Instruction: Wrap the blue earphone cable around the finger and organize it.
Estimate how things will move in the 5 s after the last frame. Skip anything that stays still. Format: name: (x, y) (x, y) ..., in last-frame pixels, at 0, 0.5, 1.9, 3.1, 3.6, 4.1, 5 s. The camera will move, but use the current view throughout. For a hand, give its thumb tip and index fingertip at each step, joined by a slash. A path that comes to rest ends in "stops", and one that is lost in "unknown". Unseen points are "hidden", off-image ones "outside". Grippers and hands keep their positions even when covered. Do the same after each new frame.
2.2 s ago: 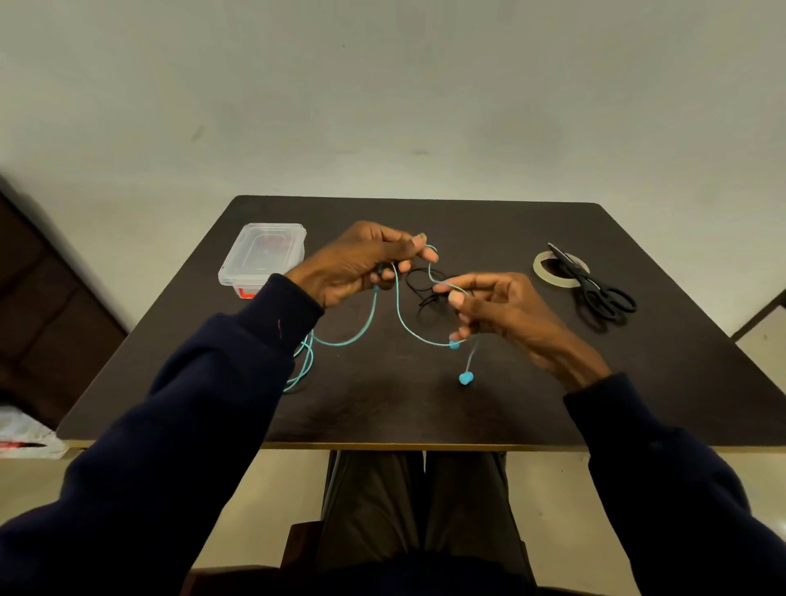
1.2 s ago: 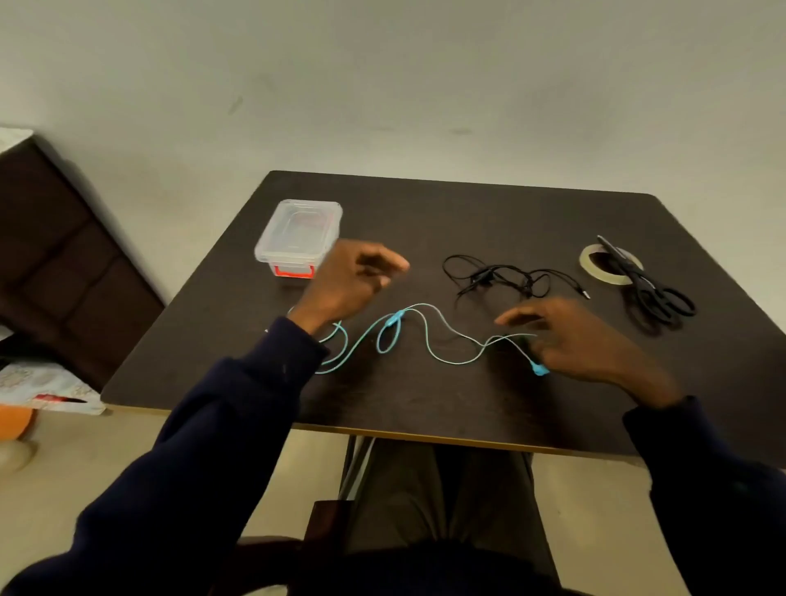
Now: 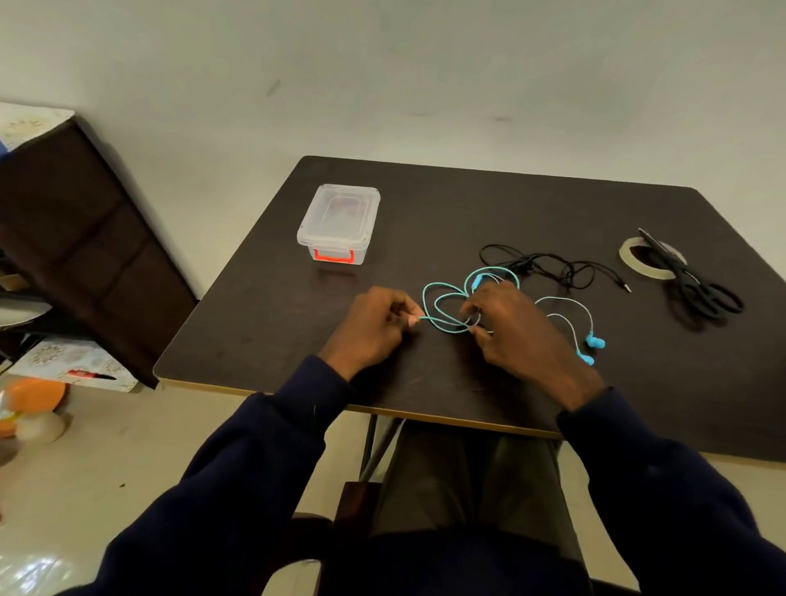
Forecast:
blue wired earphones: (461, 297) (473, 316) (488, 279) (414, 210) (441, 216) (435, 226) (444, 246)
left hand: (412, 322)/(420, 320) (426, 288)/(443, 297) (451, 244)/(488, 259) (418, 170)/(431, 170) (451, 221)/(471, 208) (448, 200)/(457, 173) (448, 206)/(474, 191)
right hand: (478, 328)/(465, 312) (466, 298)/(458, 289) (464, 222)/(460, 217) (437, 243)/(417, 252) (433, 252)/(430, 257) (434, 276)/(431, 281) (450, 271)/(439, 291)

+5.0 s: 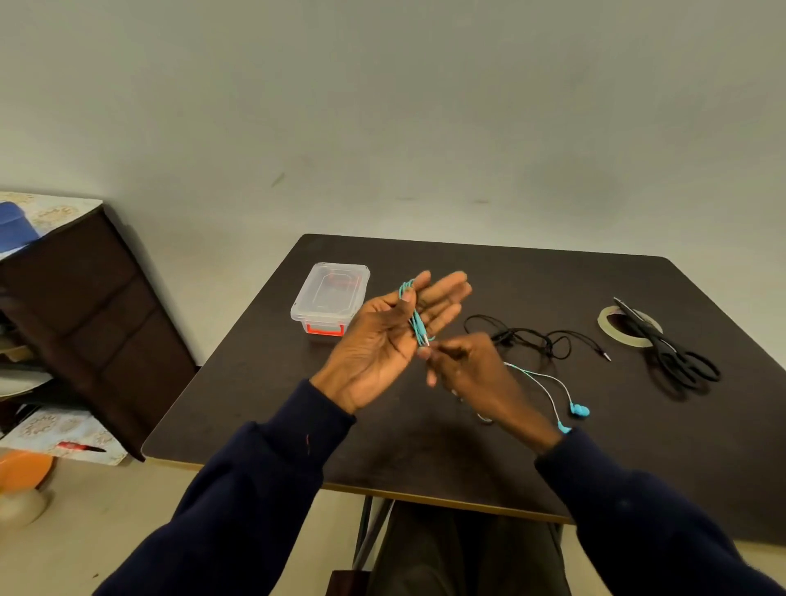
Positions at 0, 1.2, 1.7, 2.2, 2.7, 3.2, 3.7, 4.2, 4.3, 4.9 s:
blue wired earphones: (419, 327) (397, 306) (438, 308) (397, 285) (441, 333) (429, 320) (424, 318) (417, 316) (425, 308) (414, 339)
left hand: (418, 293)/(440, 280) (400, 282)/(419, 300) (416, 295)/(423, 316) (400, 271)/(421, 281) (433, 304)/(435, 341) (417, 294)/(403, 324) (415, 298)/(413, 334) (428, 299)/(442, 337) (433, 303)/(447, 337) (426, 303)/(435, 329)
right hand: (426, 349)/(415, 369) (419, 361)/(412, 357) (453, 284)/(447, 290) (410, 363)/(400, 373) (438, 302)/(432, 298) (430, 333)/(417, 321) (437, 328)/(426, 322) (436, 324)/(422, 339) (438, 322)/(424, 332) (435, 333)/(425, 326)

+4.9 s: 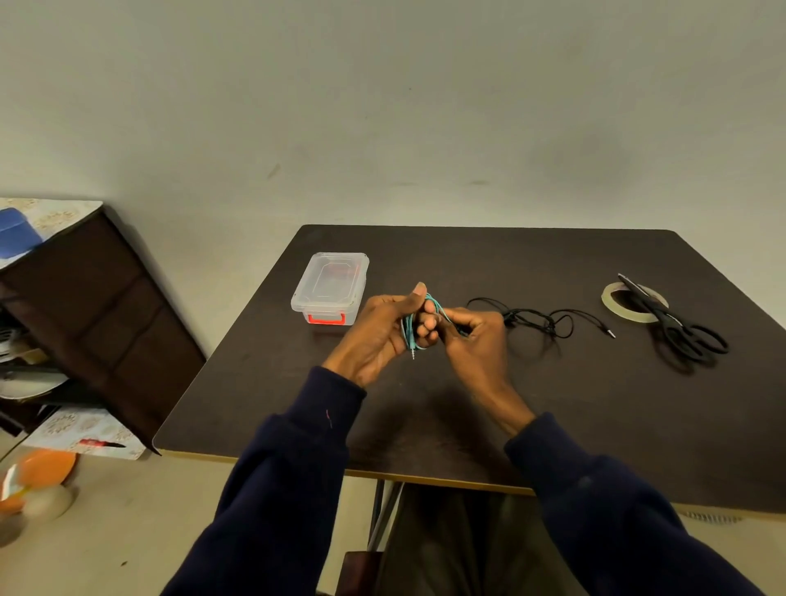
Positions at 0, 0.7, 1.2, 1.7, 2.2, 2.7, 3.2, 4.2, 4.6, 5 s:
blue wired earphones: (413, 324) (425, 310) (424, 328) (425, 317) (421, 309) (421, 311) (419, 316) (427, 312) (440, 320) (458, 321)
left hand: (424, 287)/(433, 313) (421, 281)/(430, 318) (419, 294)/(426, 321) (415, 288)/(434, 311) (409, 281)/(424, 300) (410, 284)/(426, 303) (404, 286)/(414, 305) (428, 288)/(435, 297) (437, 296)/(445, 305) (451, 298)/(461, 304)
right hand: (434, 317)/(424, 310) (433, 307)/(425, 303) (437, 319)/(431, 316) (451, 312)/(444, 304) (441, 326)/(432, 319) (439, 328)/(432, 318) (441, 342)/(444, 321) (442, 342)/(434, 311) (446, 326)/(452, 317) (454, 325)/(446, 294)

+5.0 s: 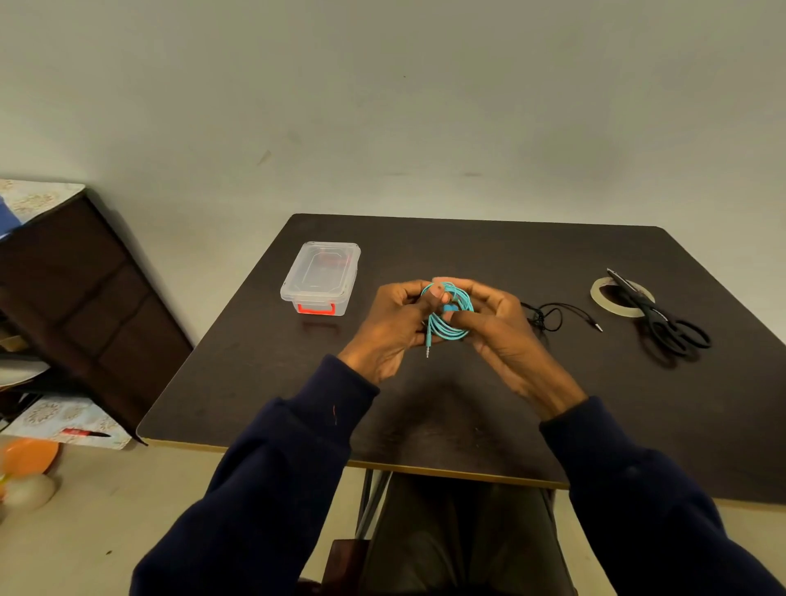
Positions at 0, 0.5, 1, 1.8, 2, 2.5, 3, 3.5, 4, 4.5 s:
blue wired earphones: (448, 312) (446, 320) (447, 321) (437, 323) (438, 323) (444, 317) (445, 318) (459, 321) (469, 324) (460, 321)
left hand: (442, 289)/(452, 296) (445, 296)/(453, 302) (446, 298)/(455, 303) (423, 292)/(435, 312) (429, 294)/(438, 313) (440, 291)/(452, 302) (443, 295)/(452, 303) (453, 298)/(464, 306) (458, 299)/(468, 313) (450, 289)/(459, 309)
right hand: (444, 317)/(437, 285) (464, 317)/(435, 305) (463, 337)/(446, 312) (480, 338)/(467, 326) (477, 317)/(482, 306) (449, 326)/(452, 305) (449, 324)/(457, 312) (450, 310)/(449, 298) (461, 313)/(459, 301) (488, 324)/(470, 311)

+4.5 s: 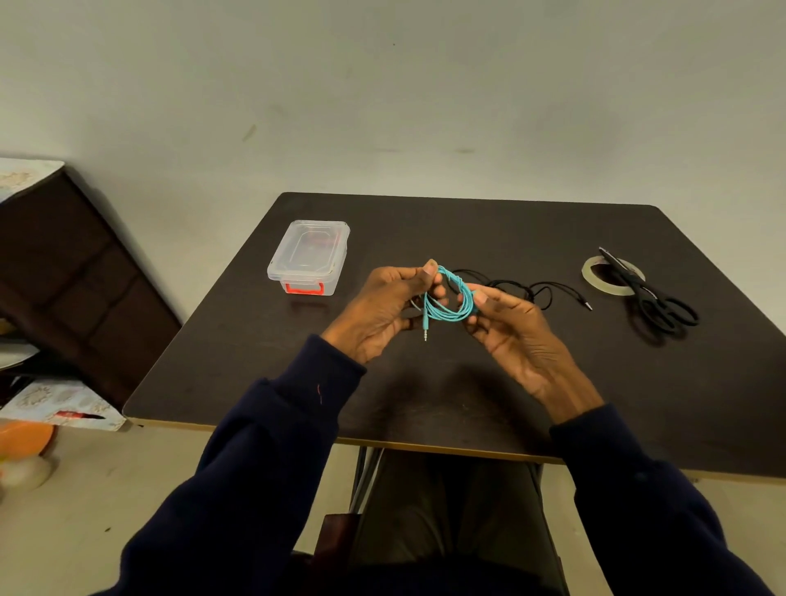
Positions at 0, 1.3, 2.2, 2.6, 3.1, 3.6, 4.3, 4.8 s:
blue wired earphones: (448, 299) (444, 283) (447, 275) (454, 287) (461, 292) (452, 292) (449, 288) (443, 285)
left hand: (437, 265)/(446, 285) (425, 262)/(435, 275) (432, 265)/(443, 276) (445, 266)/(453, 285) (453, 277)/(457, 294) (448, 279)/(446, 288) (448, 284)/(441, 283) (440, 280)/(437, 286)
right hand: (477, 301)/(459, 289) (436, 330)/(423, 325) (443, 324)/(441, 313) (436, 333)/(431, 324) (447, 320)/(449, 303) (457, 301)/(451, 293) (453, 313)/(461, 291) (464, 306)/(468, 298)

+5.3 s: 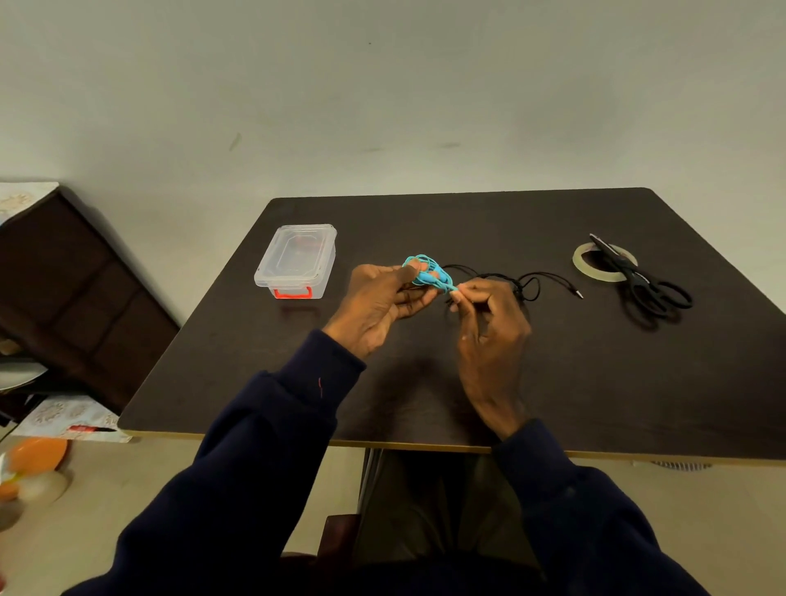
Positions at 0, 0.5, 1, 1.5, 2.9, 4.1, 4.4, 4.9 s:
blue wired earphones: (430, 274) (433, 276) (430, 273) (436, 270) (447, 291) (441, 297) (436, 292) (447, 297)
left hand: (423, 269)/(428, 274) (435, 287)/(428, 275) (422, 270)/(424, 267) (440, 272)/(436, 266) (440, 274)/(445, 272) (431, 275)/(439, 284) (428, 270)/(434, 283) (439, 261)/(447, 288)
right hand: (461, 298)/(467, 288) (457, 289)/(462, 280) (445, 317)/(449, 305) (435, 272)/(458, 251) (456, 292)/(445, 282) (475, 297)/(461, 283) (470, 300)/(460, 284) (468, 291)/(450, 289)

